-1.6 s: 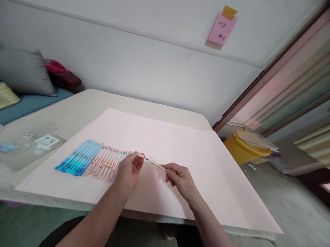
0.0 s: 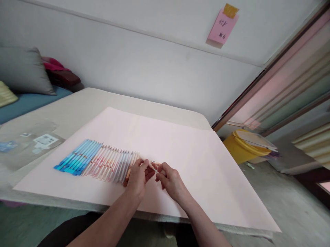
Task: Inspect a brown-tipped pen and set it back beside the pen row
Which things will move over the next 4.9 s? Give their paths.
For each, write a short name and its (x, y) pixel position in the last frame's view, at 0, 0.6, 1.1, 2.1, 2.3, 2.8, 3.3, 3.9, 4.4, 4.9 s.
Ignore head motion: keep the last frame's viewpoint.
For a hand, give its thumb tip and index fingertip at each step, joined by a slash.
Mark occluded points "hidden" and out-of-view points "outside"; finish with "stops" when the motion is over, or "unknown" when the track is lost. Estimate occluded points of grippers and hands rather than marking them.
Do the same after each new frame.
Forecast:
white pen barrel: (152, 167) (149, 165) (134, 154) (138, 157) (139, 157) (141, 158) stops
left hand: (150, 159)/(149, 163) (154, 162)/(154, 166) (135, 151)/(133, 153) (140, 153)/(139, 158) (142, 154)/(141, 158) (146, 156)/(146, 160) (145, 155)/(146, 160) (149, 156)/(150, 160) (149, 157)/(147, 155) (147, 156)/(145, 153)
right hand: (160, 174)/(159, 175) (159, 173)/(160, 173) (172, 161)/(172, 163) (162, 168)/(159, 169) (161, 169)/(158, 171) (162, 169)/(158, 172) (160, 170)/(155, 169) (158, 170)/(156, 176) stops

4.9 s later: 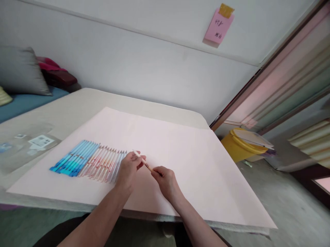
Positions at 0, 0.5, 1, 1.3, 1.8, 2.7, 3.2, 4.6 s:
peach pen cap with brown tip: (149, 167) (149, 168) (149, 168) (148, 169) (149, 171) (143, 170) (144, 174) (133, 178)
left hand: (144, 156)/(142, 153) (143, 154)/(141, 152) (143, 154)/(140, 153) (143, 154)/(138, 150) (143, 154)/(139, 148) (138, 152)/(136, 150) (140, 155)/(140, 151) (123, 148)/(120, 145)
right hand: (153, 172)/(151, 174) (153, 172)/(153, 179) (152, 172)/(151, 179) (151, 172)/(149, 178) (152, 174)/(149, 178) (146, 182)/(146, 171) (146, 180)/(146, 173) (137, 178)/(135, 169)

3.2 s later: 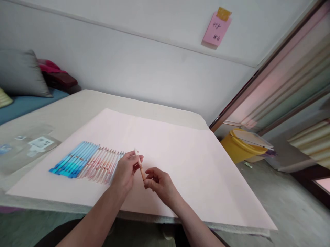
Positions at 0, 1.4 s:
peach pen cap with brown tip: (143, 175) (132, 179)
left hand: (140, 156)/(139, 152) (123, 150)/(120, 147)
right hand: (145, 181)/(145, 175) (136, 179)/(135, 171)

